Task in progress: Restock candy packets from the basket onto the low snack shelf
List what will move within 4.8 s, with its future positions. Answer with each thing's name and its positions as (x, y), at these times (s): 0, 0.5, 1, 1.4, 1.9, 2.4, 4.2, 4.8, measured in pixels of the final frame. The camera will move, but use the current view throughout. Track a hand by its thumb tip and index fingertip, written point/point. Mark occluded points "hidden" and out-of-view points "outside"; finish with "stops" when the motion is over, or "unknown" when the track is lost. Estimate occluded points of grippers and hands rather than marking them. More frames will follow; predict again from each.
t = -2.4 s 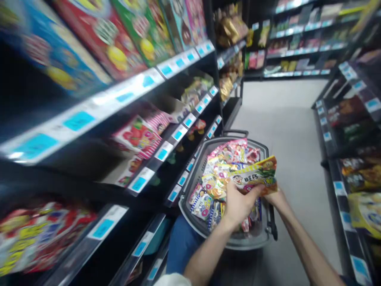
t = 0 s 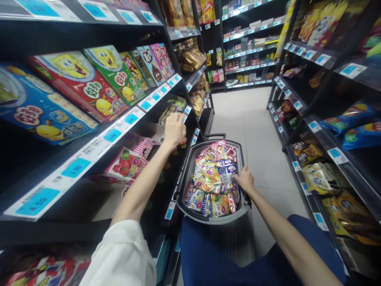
red cola candy packet: hidden hidden (231, 156) (220, 156) (218, 174) (218, 176) (190, 184) (196, 180)
left hand: (185, 125)/(187, 118) (226, 157)/(224, 158) (223, 161)/(223, 158) (218, 161)/(221, 159) (212, 170)/(207, 166) (207, 167)/(212, 164) (190, 170)/(202, 167) (191, 169)/(200, 165)
right hand: (239, 173)/(244, 169) (239, 174)/(244, 168) (238, 175)/(244, 170) (237, 175)/(242, 169) (225, 187)/(226, 168) (225, 190)/(224, 187) (220, 196)/(220, 195) (219, 196)/(219, 193)

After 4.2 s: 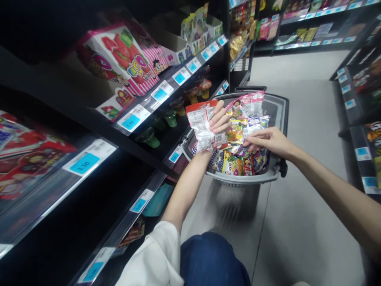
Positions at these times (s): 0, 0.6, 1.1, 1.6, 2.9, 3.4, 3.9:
red cola candy packet: (205, 126) (213, 127) (246, 124) (239, 134) hidden hidden outside
left hand: (210, 100)/(227, 103) (211, 106)/(225, 105) (235, 105)/(242, 109) (244, 150)/(242, 138) unknown
right hand: (246, 140)/(245, 143) (246, 140)/(244, 142) (246, 141)/(256, 141) (240, 151)/(240, 146) (241, 151)/(239, 150) stops

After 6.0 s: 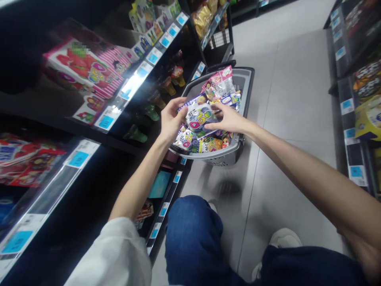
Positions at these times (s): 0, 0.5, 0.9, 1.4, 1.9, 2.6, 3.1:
blue-and-white blueberry candy packet: (199, 115) (220, 101) (222, 101) (229, 95) (207, 99) stops
left hand: (189, 105)/(187, 100) (226, 121)/(222, 110) (228, 123)/(221, 109) (227, 126)/(225, 105) unknown
right hand: (205, 128)/(206, 107) (216, 94)/(215, 90) (209, 103)/(212, 95) unknown

